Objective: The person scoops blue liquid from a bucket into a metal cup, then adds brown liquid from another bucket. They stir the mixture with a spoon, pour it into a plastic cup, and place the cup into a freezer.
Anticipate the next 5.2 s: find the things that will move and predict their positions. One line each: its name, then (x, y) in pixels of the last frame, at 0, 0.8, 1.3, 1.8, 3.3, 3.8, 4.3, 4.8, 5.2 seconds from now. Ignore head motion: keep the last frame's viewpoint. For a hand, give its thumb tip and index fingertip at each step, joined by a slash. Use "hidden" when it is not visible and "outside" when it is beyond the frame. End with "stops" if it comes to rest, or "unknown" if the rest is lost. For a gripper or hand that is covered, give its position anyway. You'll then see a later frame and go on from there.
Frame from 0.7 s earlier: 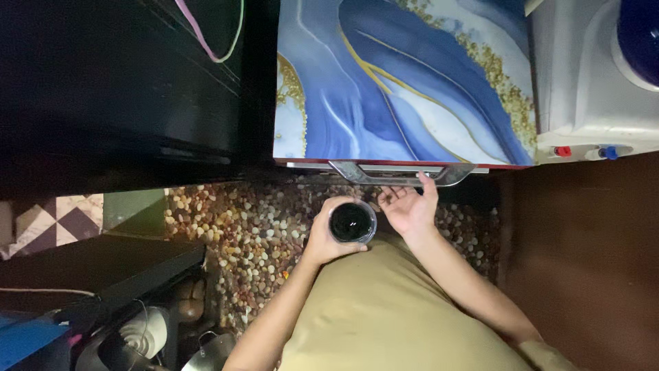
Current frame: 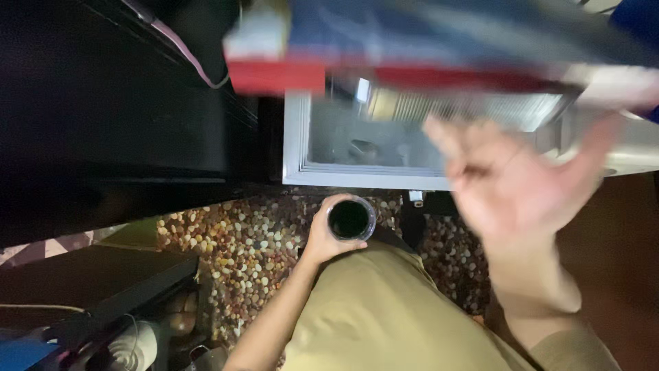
clear plastic cup of dark green drink: (350, 220) (352, 212) (347, 242) (354, 203) (351, 65) (343, 59) (339, 63) (345, 57) (349, 58)
metal ice scoop: (362, 150) (362, 150) (362, 150) (362, 150) (368, 89) (350, 72) (357, 67) (338, 91) (353, 90)
left hand: (365, 245)/(349, 200) (368, 237)/(351, 189) (351, 271)/(354, 224) (371, 231)/(368, 179) (382, 64)/(353, 33) (372, 57)/(343, 27) (367, 60)/(335, 28) (372, 51)/(336, 22) (375, 57)/(340, 27)
right hand: (608, 129)/(467, 113) (409, 194)/(389, 171) (421, 247)/(406, 224) (450, 191)/(437, 176) (370, 76)/(366, 71) (338, 65)/(345, 59) (349, 61)/(349, 54) (331, 80)/(331, 80) (352, 81)/(347, 79)

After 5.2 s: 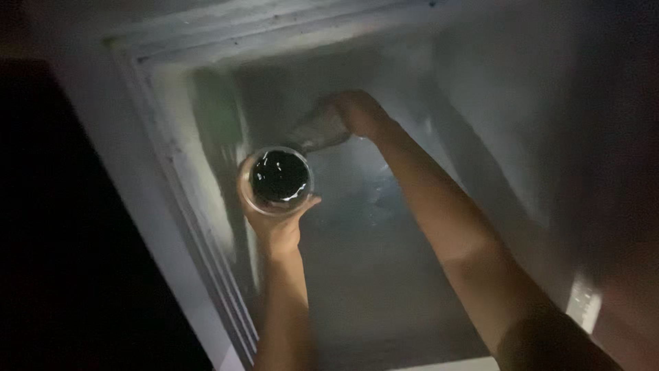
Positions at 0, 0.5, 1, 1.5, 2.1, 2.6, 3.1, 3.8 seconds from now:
clear plastic cup of dark green drink: (280, 180) (305, 352) outside outside outside outside outside outside
metal ice scoop: (321, 127) (405, 231) (475, 345) outside outside outside outside outside
bunch of ice cubes: hidden (400, 217) (459, 309) (487, 345) (486, 365) outside outside outside
left hand: (349, 158)/(231, 85) (396, 369)/(290, 255) outside outside outside outside outside outside
right hand: (314, 105)/(305, 96) (438, 190)/(410, 162) (515, 293)/(487, 245) (543, 339)/(526, 291) (539, 360)/(533, 320) (533, 367)/(521, 324) (532, 364)/(521, 321) outside/(520, 352)

